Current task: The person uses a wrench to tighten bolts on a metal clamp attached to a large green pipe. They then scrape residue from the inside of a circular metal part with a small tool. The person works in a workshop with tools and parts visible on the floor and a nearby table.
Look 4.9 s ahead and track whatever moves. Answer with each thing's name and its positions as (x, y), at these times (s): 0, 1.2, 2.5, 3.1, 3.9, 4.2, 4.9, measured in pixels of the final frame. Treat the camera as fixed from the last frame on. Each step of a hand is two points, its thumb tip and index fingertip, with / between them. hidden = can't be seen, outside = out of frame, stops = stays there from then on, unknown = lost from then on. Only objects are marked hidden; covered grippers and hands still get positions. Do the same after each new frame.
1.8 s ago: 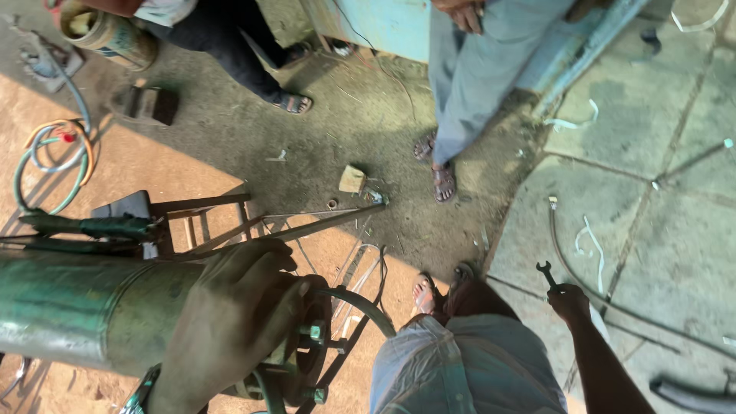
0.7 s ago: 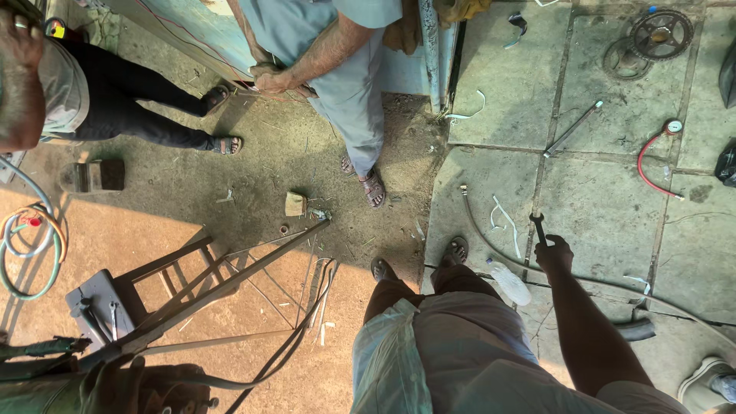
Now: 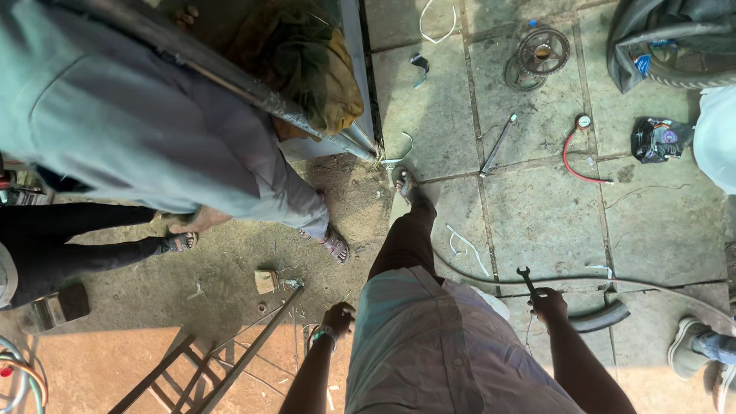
steel combination wrench: (530, 286) outside outside outside outside outside outside
olive-brown rag: (308, 75) (311, 85) outside (540, 59) outside outside outside
circular metal housing: hidden (64, 50) (64, 50) (64, 50) (64, 50) (64, 50) (48, 45)
left hand: (355, 305)/(362, 304) (327, 55)/(272, 43) outside (487, 48)/(508, 72) outside outside outside/(61, 56)
right hand: (520, 281)/(523, 276) outside outside outside outside outside outside

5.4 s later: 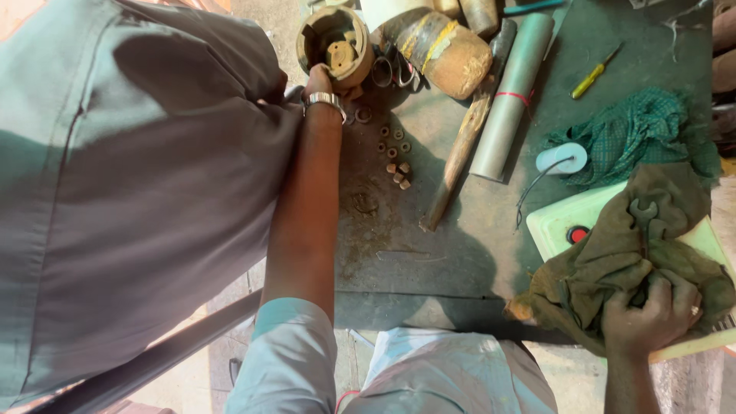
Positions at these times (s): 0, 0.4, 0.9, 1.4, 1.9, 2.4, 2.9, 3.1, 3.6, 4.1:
steel combination wrench: (645, 236) (648, 242) (648, 251) hidden hidden hidden hidden hidden (639, 339) (639, 339)
olive-brown rag: (627, 262) (619, 256) (617, 259) (613, 264) (611, 277) stops
circular metal housing: (335, 48) (339, 94) (409, 255) (411, 313) (410, 324) (411, 319) (411, 319) (411, 322) (406, 316) (404, 312)
small scraper blade: (340, 117) (340, 117) (340, 117) (340, 117) (340, 117) (379, 153) (423, 193) (443, 211) (480, 306) (435, 318)
left hand: (329, 44)/(339, 53) (332, 88)/(349, 86) (383, 268)/(391, 261) (397, 332)/(404, 330) (398, 322)/(371, 298) (332, 334)/(321, 318) (349, 326)/(337, 305) (375, 325)/(365, 304) (386, 292)/(387, 278) (390, 286)/(393, 272)
right hand: (638, 280)/(642, 282) (634, 285)/(639, 285) (633, 293)/(635, 288) (642, 294)/(645, 284) (397, 187)/(396, 186) (310, 117)/(320, 100) unknown

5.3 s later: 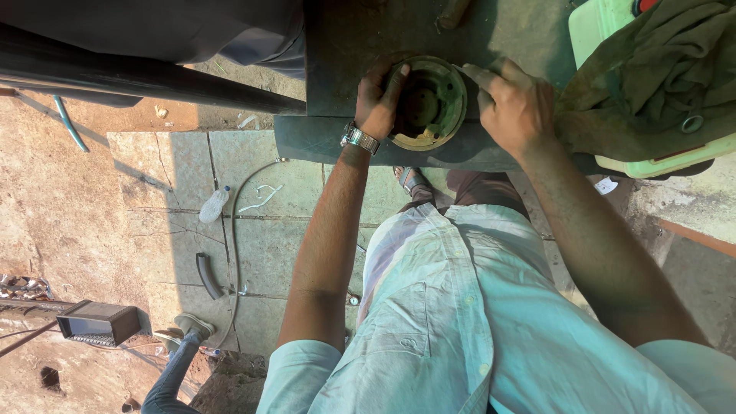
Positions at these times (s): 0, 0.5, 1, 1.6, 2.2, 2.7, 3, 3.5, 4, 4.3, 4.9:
small scraper blade: (466, 71) (461, 74) (466, 78) (466, 87) (475, 122) (476, 122) (474, 128) (472, 130) (472, 121) (465, 100) (466, 100)
left hand: (415, 55)/(416, 41) (414, 57)/(414, 42) (414, 56)/(415, 42) (414, 56)/(412, 43) (419, 55)/(415, 41) (418, 52)/(415, 38) (416, 52)/(413, 35) (399, 66)/(392, 50) (391, 73)/(382, 60) stops
right hand: (484, 91)/(468, 67) (461, 68)/(459, 62) (466, 79)/(465, 73) (465, 85)/(469, 81) (475, 118)/(480, 119) (473, 118)/(478, 115) (469, 123)/(474, 120) (466, 126)/(472, 123) (469, 116)/(471, 114) (463, 99)/(464, 97) (484, 119)/(465, 94)

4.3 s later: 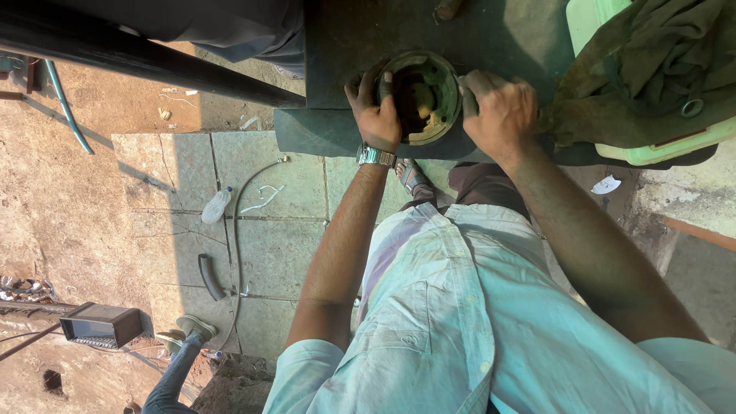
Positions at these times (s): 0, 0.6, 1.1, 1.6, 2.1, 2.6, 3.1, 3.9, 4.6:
small scraper blade: (462, 83) (464, 84) (465, 103) (463, 99) (463, 107) (465, 102) (467, 99) (467, 120) (463, 104)
left hand: (388, 61)/(379, 48) (388, 66)/(379, 52) (388, 68)/(382, 52) (389, 67)/(383, 54) (390, 65)/(380, 54) (389, 65)/(381, 51) (394, 65)/(386, 52) (443, 57)/(429, 43) (443, 54)/(432, 44)
right hand: (460, 84)/(462, 81) (482, 105)/(463, 79) (476, 124)/(465, 103) (467, 131)/(463, 102) (469, 133)/(464, 110) (471, 123)/(465, 100) (477, 125)/(469, 103) (475, 135)/(473, 123) (468, 102)/(469, 98)

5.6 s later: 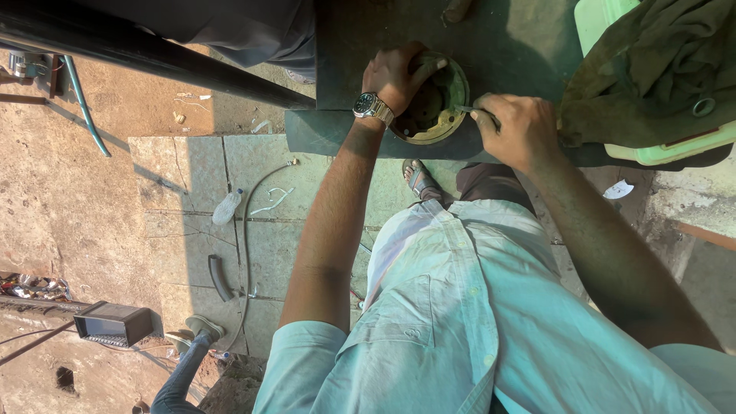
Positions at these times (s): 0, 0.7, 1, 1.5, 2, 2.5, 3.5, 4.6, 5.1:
circular metal housing: (427, 98) (422, 89) (422, 90) (421, 90) (416, 85) stops
small scraper blade: (470, 110) (467, 72) (469, 77) (471, 100) (461, 66) (466, 89) (468, 93) (465, 95) (462, 111)
left hand: (453, 57)/(432, 46) (423, 41)/(399, 47) (424, 37)/(403, 32) (420, 40)/(415, 28) (396, 37)/(386, 29) (397, 35)/(390, 26) (438, 46)/(439, 22) (392, 57)/(376, 29) (390, 59)/(372, 38)
right hand: (475, 110)/(478, 106) (466, 68)/(464, 65) (467, 73)/(465, 66) (473, 99)/(467, 94) (467, 63)/(457, 59) (463, 83)/(458, 81) (470, 97)/(465, 90) (466, 90)/(464, 85) (468, 113)/(460, 107)

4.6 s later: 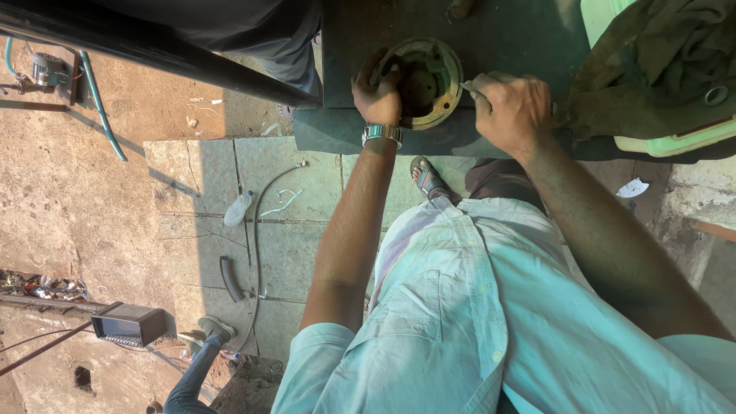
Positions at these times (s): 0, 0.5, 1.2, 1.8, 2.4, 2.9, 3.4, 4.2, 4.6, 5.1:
small scraper blade: (469, 87) (466, 104) (446, 53) (453, 61) (463, 93) (460, 90) (464, 99) (467, 93) (468, 71) (465, 74)
left hand: (396, 52)/(380, 26) (394, 54)/(376, 35) (389, 62)/(377, 40) (388, 65)/(381, 35) (383, 63)/(366, 45) (380, 66)/(365, 46) (401, 54)/(399, 18) (401, 50)/(391, 24) (384, 62)/(368, 39) (393, 54)/(380, 29)
right hand: (470, 83)/(468, 78) (473, 105)/(464, 100) (442, 46)/(432, 45) (451, 56)/(437, 52) (463, 85)/(448, 82) (466, 91)/(454, 81) (469, 99)/(461, 90) (470, 92)/(468, 78) (466, 70)/(465, 58) (459, 68)/(464, 64)

